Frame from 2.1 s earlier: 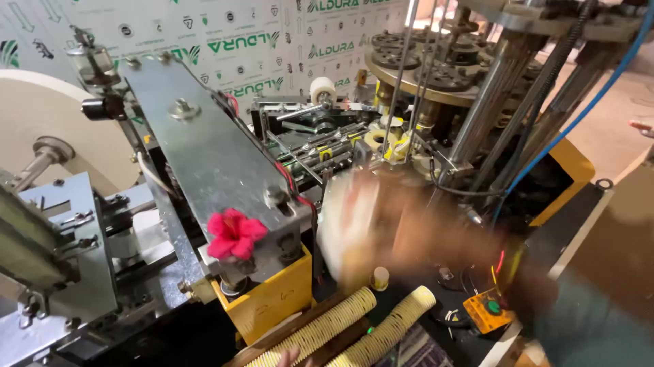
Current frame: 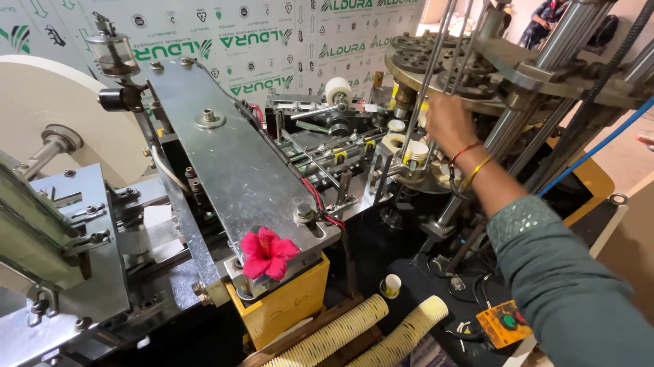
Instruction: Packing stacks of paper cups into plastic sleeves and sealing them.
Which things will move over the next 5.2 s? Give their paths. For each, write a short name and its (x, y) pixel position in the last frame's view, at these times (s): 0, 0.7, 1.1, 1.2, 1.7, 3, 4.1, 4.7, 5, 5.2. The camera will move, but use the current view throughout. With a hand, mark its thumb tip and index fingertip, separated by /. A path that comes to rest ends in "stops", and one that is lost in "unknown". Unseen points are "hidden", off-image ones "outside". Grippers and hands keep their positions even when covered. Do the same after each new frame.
crumpled yellow paper cups: hidden (528, 81) (424, 339) (423, 361) outside outside outside outside outside outside
right hand: (430, 108)/(431, 115) (530, 126)/(528, 117) (450, 346)/(435, 331) outside/(432, 353) outside outside outside outside outside outside

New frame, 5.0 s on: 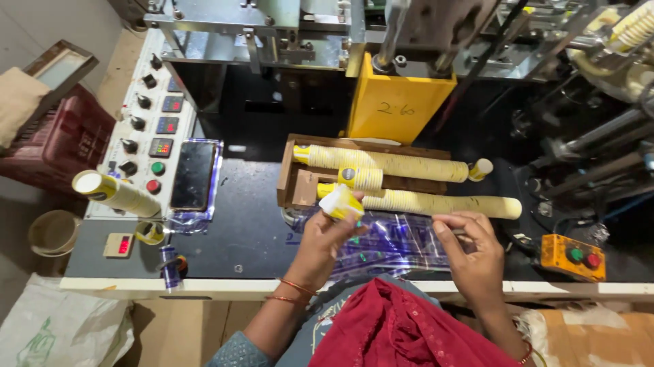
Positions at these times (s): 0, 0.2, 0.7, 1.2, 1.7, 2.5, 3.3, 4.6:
crumpled yellow paper cups: (341, 204) (335, 206) (282, 212) (343, 228) (367, 228) (379, 230) (351, 201) (317, 250)
left hand: (352, 217)/(360, 199) (327, 203)/(358, 200) (296, 216)/(297, 214) (341, 236)/(343, 225) (367, 230)/(380, 232) (380, 255)/(373, 237) (326, 195)/(342, 192) (316, 229)/(317, 216)
right hand: (438, 226)/(436, 218) (422, 234)/(418, 227) (408, 237)/(406, 231) (374, 238)/(368, 222) (389, 238)/(388, 222) (396, 238)/(395, 215) (431, 224)/(428, 217) (332, 250)/(326, 217)

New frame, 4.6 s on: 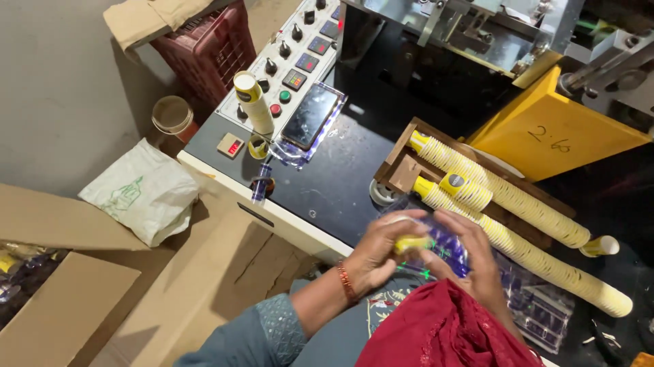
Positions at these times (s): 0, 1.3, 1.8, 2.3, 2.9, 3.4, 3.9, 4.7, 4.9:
crumpled yellow paper cups: (411, 245) (240, 144) (276, 150) stops
clear plastic sleeve with blue print: (460, 260) (460, 260) (454, 257) (512, 273) (522, 281) (534, 288) (527, 302) (500, 278) (492, 277)
left hand: (419, 226)/(421, 213) (204, 118)/(217, 141) (339, 180)/(331, 168) (391, 226)/(386, 221) (451, 225)/(455, 220) (433, 210)/(430, 208) (443, 237)/(432, 236) (519, 295)/(505, 280) (505, 293)/(476, 285)
right hand: (431, 253)/(441, 220) (498, 274)/(507, 263) (460, 267)/(465, 258) (457, 255)/(471, 217) outside outside outside (535, 296)/(530, 285) (536, 296)/(531, 286)

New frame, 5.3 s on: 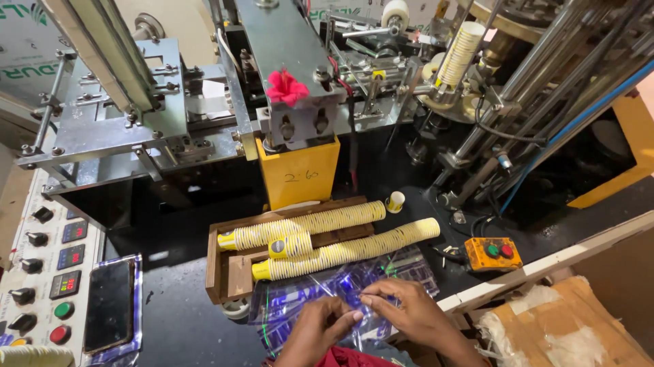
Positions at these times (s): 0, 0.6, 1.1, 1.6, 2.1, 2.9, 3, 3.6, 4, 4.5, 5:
clear plastic sleeve with blue print: (353, 304) (343, 296) (342, 296) (349, 296) (349, 292) (334, 292) (340, 294) (352, 294) (355, 306) (345, 295) (316, 315)
left hand: (358, 316)/(344, 324) (357, 317)/(339, 319) (359, 314)/(334, 321) (343, 304)/(327, 314) (345, 300)/(338, 287) (333, 273)/(332, 270) (343, 274)/(339, 268) (346, 285)/(340, 255) (357, 289)/(358, 284) (338, 281)/(336, 277) (290, 296)/(285, 303)
right hand: (367, 301)/(363, 298) (351, 308)/(359, 309) (355, 304)/(357, 307) (368, 292)/(376, 292) (365, 291)/(369, 291) (344, 283)/(351, 268) (345, 280)/(342, 248) (361, 280)/(364, 274) (364, 287)/(370, 297) (353, 299)/(362, 304) (317, 249)/(320, 245)

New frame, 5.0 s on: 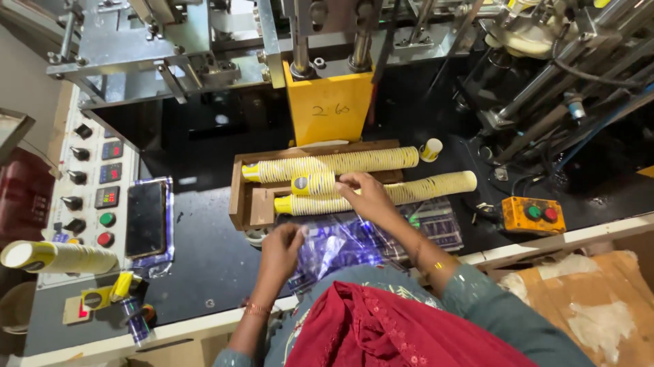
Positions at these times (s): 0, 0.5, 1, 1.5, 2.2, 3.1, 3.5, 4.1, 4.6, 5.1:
short stack of yellow paper cups: (314, 185) (318, 219) (323, 210) (329, 199) stops
clear plastic sleeve with blue print: (329, 250) (287, 248) (348, 216) (356, 222) (354, 218) (300, 222) (255, 195) (269, 197) stops
long stack of yellow paper cups: (331, 164) (331, 164) (331, 164) (325, 159) (314, 160) (318, 169) (301, 192) (311, 201) stops
left hand: (305, 229)/(300, 234) (253, 228)/(252, 228) (331, 192)/(333, 186) (370, 184)/(367, 181) (362, 183)/(362, 181) (262, 188)/(264, 180) (216, 137)/(234, 120) (237, 140)/(269, 125) stops
right hand: (337, 186)/(341, 182) (338, 217)/(340, 202) (406, 162)/(413, 142) (382, 163)/(384, 140) (392, 161)/(392, 139) (392, 186)/(393, 178) (382, 261)/(379, 243) (397, 285)/(388, 268) (394, 281)/(380, 265) (379, 272)/(369, 259)

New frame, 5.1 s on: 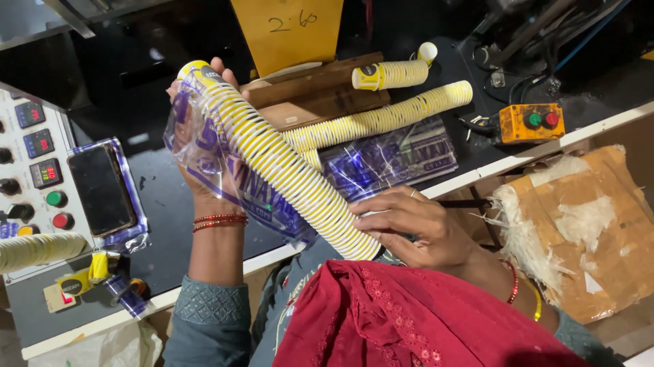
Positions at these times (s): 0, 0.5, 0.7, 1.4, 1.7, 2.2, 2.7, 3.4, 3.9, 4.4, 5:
clear plastic sleeve with blue print: (230, 168) (225, 174) (226, 174) (224, 172) (225, 175) (223, 182) (225, 187) (221, 206) (215, 204) (220, 221) (282, 244)
long stack of yellow paper cups: (278, 163) (276, 166) (275, 165) (275, 166) (276, 169) (276, 172) (276, 178) (275, 189) (279, 200) (287, 210) (362, 168)
left hand: (166, 97)/(202, 65) (161, 98)/(205, 62) (160, 99)/(199, 63) (159, 94)/(212, 58) (161, 96)/(192, 56) (154, 97)/(192, 51) (157, 90)/(205, 48) (157, 96)/(194, 89) (167, 104)/(205, 98) (168, 118)/(208, 111) (267, 195)/(276, 189)
right hand: (373, 236)/(360, 225) (359, 231)/(347, 215) (353, 227)/(341, 211) (341, 221)/(329, 201) (339, 221)/(324, 200) (329, 218)/(316, 193) (323, 215)/(309, 189) (313, 205)/(298, 172) (307, 207)/(294, 166) (297, 196)/(282, 153) (380, 111)/(363, 11)

